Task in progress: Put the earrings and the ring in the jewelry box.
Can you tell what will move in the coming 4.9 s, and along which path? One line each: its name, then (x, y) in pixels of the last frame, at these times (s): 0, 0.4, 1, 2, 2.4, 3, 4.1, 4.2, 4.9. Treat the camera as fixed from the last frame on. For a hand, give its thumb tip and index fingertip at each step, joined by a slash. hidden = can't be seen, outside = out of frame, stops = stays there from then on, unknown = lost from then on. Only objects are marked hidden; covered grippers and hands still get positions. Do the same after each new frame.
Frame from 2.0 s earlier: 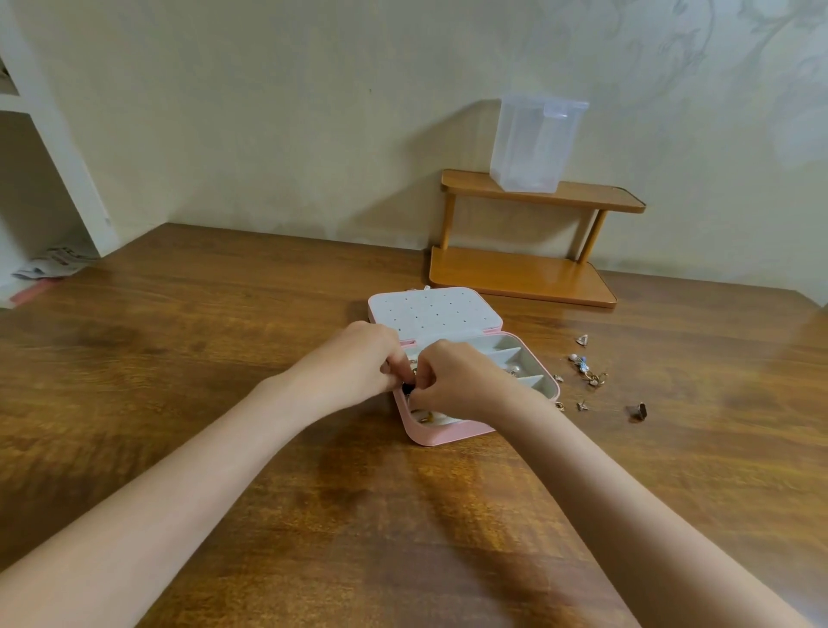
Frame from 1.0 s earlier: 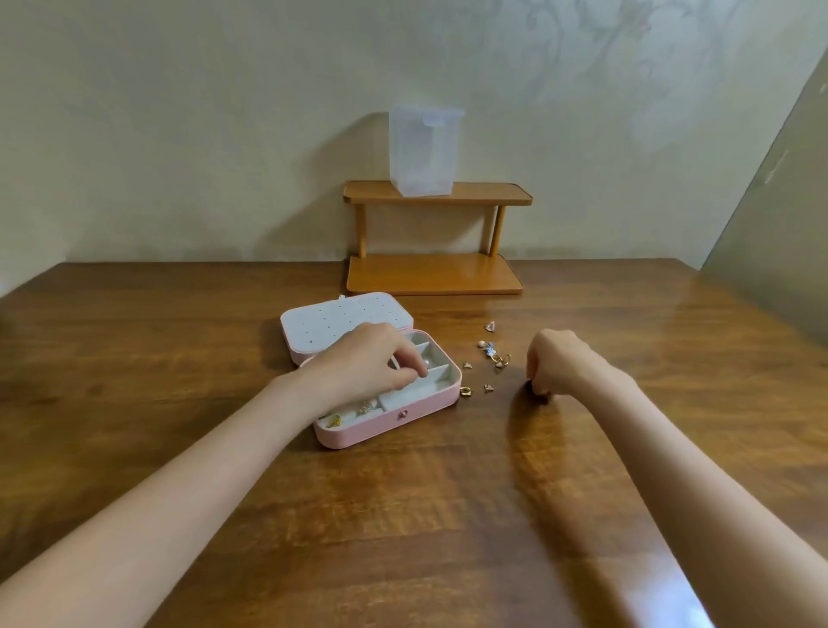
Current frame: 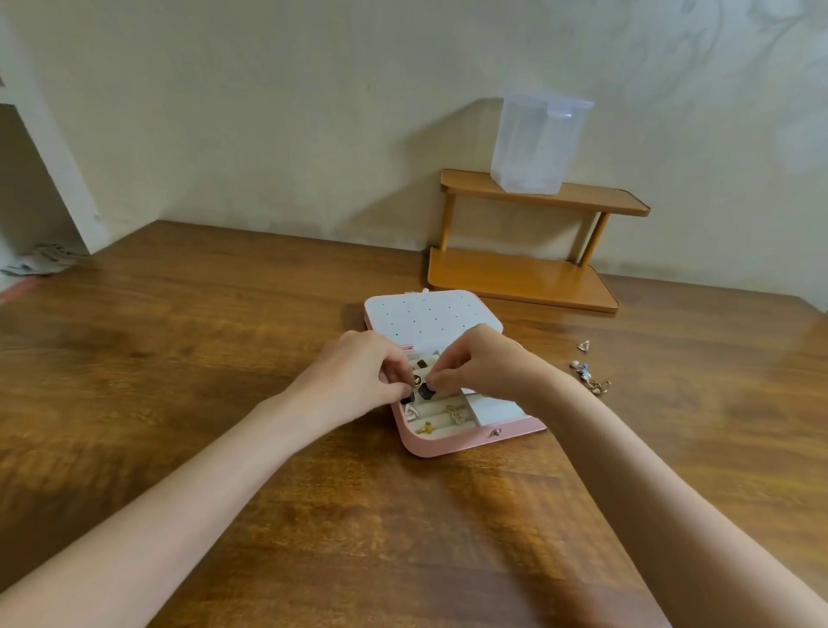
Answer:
small silver stud earring: (561, 387) (561, 387) (561, 387) (561, 387) (556, 343) (447, 327) (437, 359) (439, 375) hidden
left hand: (415, 386)/(422, 386) (414, 385)/(417, 386) (414, 384)/(417, 382) (489, 356)/(499, 364) (495, 336)/(504, 342) (447, 328)/(447, 327) (400, 356)/(401, 346) (411, 368)/(405, 360) (420, 399)/(412, 391)
right hand: (426, 379)/(421, 380) (421, 376)/(427, 383) (423, 376)/(420, 377) (563, 366)/(554, 362) (554, 341)/(549, 344) (447, 319)/(446, 326) (431, 355)/(432, 359) (431, 367)/(431, 368) (404, 408)/(406, 403)

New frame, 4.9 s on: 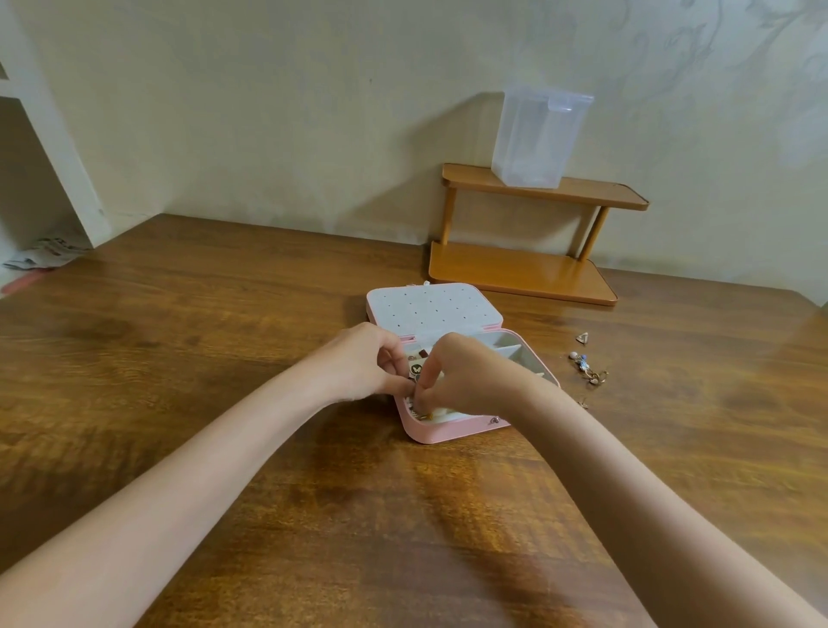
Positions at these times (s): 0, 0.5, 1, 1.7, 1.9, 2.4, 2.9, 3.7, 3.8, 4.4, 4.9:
small yellow-gold earring: (428, 414) (428, 414) (428, 414) (439, 395) (442, 389) (449, 369) (449, 383) stops
small silver stud earring: (583, 405) (583, 405) (583, 405) (583, 405) (583, 405) (583, 405) (583, 405) (583, 405) (583, 405) (530, 374) (480, 344)
left hand: (422, 387)/(415, 379) (421, 388)/(416, 379) (427, 375)/(415, 369) (419, 388)/(421, 381) (420, 391)/(419, 384) (425, 363)/(434, 362) (428, 377)/(432, 369) (422, 347)/(430, 347) (437, 348)/(444, 350) (501, 357)/(512, 363) (484, 350)/(493, 343)
right hand: (407, 396)/(408, 391) (401, 398)/(413, 392) (440, 350)/(439, 355) (415, 407)/(419, 404) (431, 388)/(434, 384) (449, 366)/(456, 375) (452, 378)/(458, 386) (475, 340)/(471, 343) (498, 334)/(496, 340) (573, 412)/(573, 400) (484, 342)/(480, 346)

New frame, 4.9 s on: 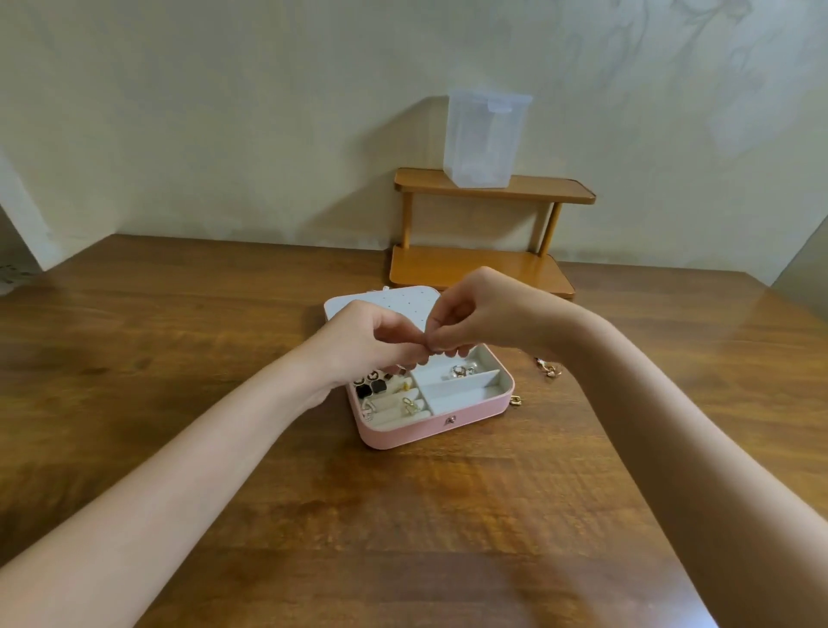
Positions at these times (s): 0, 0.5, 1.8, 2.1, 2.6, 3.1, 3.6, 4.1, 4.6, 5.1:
small silver stud earring: (428, 347) (389, 357) (381, 420) (390, 424) stops
left hand: (431, 352)/(439, 346) (389, 351)/(386, 353) (382, 408)/(378, 404) (385, 411)/(379, 404) (383, 404)/(381, 404) (391, 418)/(393, 419) (384, 401)/(391, 402) (384, 396)/(387, 396) (392, 394)/(398, 392) (401, 396)/(408, 394)
right hand: (429, 345)/(426, 349) (383, 345)/(379, 345) (377, 416)/(376, 413) (386, 396)/(377, 396) (391, 378)/(387, 381) (397, 369)/(392, 376) (396, 394)/(390, 389) (398, 398)/(390, 393) (398, 395)/(390, 393) (404, 414)/(403, 409)

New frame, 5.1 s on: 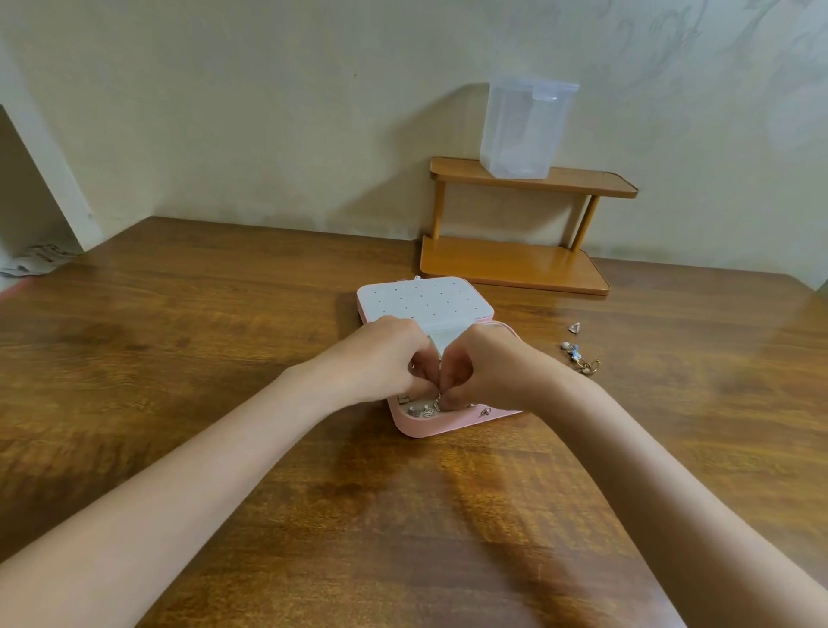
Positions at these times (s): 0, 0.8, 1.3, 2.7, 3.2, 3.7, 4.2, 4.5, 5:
blue and white ring: (574, 355) (574, 355) hidden (510, 340) (489, 344) (465, 368) stops
small gold earring with dark stone: (587, 368) (587, 368) (587, 368) (587, 368) (591, 370) (475, 289) (439, 301) (435, 304) (422, 324)
left hand: (437, 385)/(444, 383) (426, 404)/(421, 405) (431, 383)/(424, 380) (527, 332)/(532, 323) (491, 336)/(508, 331) (472, 300)/(486, 287) (433, 302)/(440, 289) (429, 301)/(440, 290) (411, 319)/(423, 303)
right hand: (440, 402)/(440, 398) (419, 394)/(414, 394) (466, 329)/(460, 332) (577, 331)/(571, 325) (594, 351)/(587, 356) (482, 287)/(475, 292) (440, 303)/(433, 304) (438, 304)/(432, 301) (424, 325)/(431, 317)

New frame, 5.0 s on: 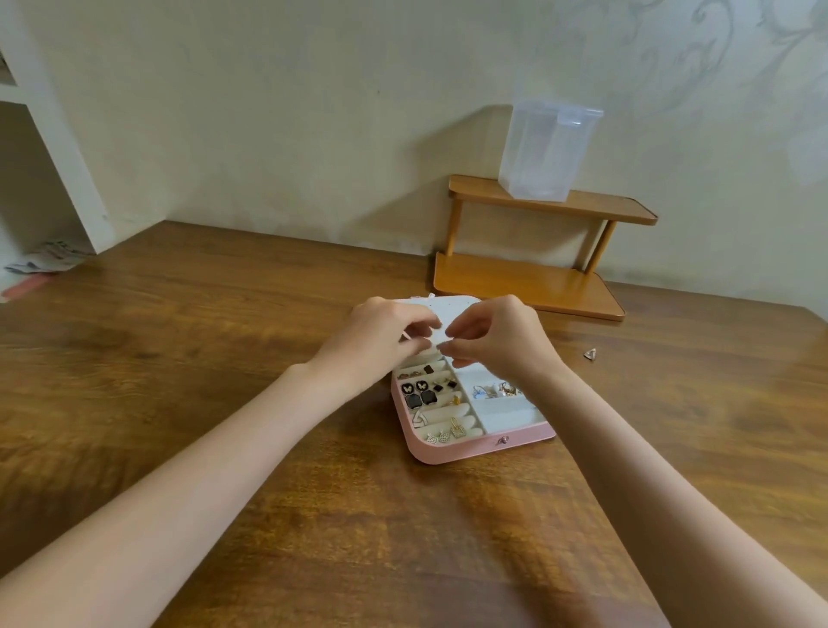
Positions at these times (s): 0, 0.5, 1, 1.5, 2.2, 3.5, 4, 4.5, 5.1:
small gold earring with dark stone: (440, 346) (431, 362) (434, 362) (432, 364) (434, 366) (437, 367) (437, 367) hidden hidden
silver triangle earring: (590, 354) (590, 354) (590, 354) (590, 354) (590, 354) (586, 360) (464, 357) (429, 413) (433, 415)
left hand: (428, 339)/(440, 324) (427, 360)/(427, 358) (428, 356)/(430, 354) (429, 354)/(436, 352) (430, 360)/(432, 360) (479, 332)/(481, 338) (462, 349)/(467, 349) (427, 410)/(417, 399) (424, 406)/(421, 396)
right hand: (441, 347)/(449, 338) (432, 352)/(440, 350) (438, 354)/(438, 351) (442, 353)/(439, 347) (446, 352)/(437, 351) (605, 360)/(582, 359) (465, 361)/(466, 358) (429, 404)/(420, 396) (438, 381)/(433, 384)

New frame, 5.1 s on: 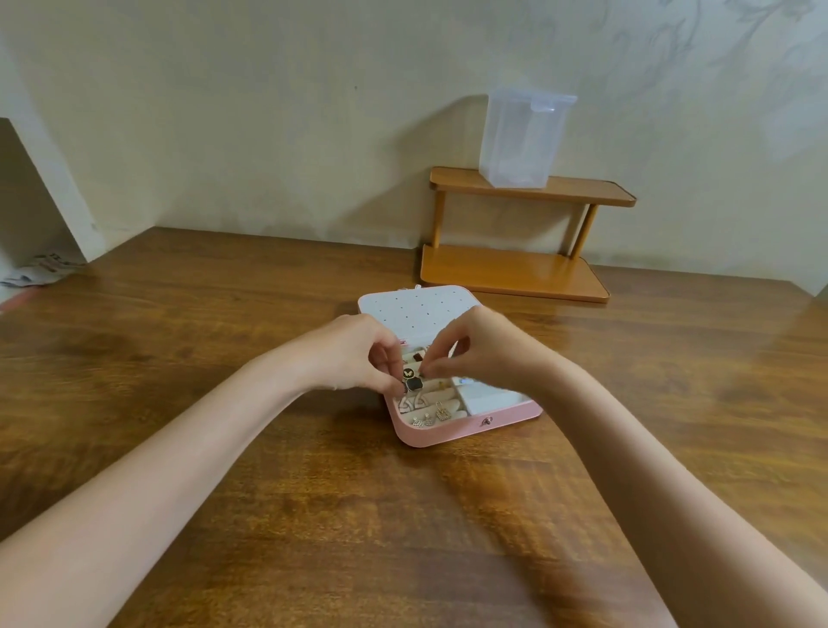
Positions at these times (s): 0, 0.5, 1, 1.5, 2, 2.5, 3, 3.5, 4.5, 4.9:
gold square earring: hidden (549, 405) (552, 349) (479, 349) (456, 369) (443, 397) (445, 398) (449, 396) (452, 398) (457, 406)
left hand: (410, 392)/(406, 383) (497, 368)/(495, 371) (519, 346)/(523, 341) (480, 348)/(474, 343) (470, 381)/(462, 361) (441, 392)/(440, 388) (447, 395)/(442, 392) (445, 390)/(445, 384) (452, 396)/(448, 387) (466, 366)/(466, 368)
right hand: (422, 367)/(417, 370) (548, 413)/(542, 397) (552, 344)/(548, 348) (482, 345)/(470, 346) (460, 373)/(451, 371) (451, 397)/(436, 394) (451, 396)/(437, 395) (456, 389)/(447, 389) (450, 388)/(445, 393) (494, 346)/(487, 350)

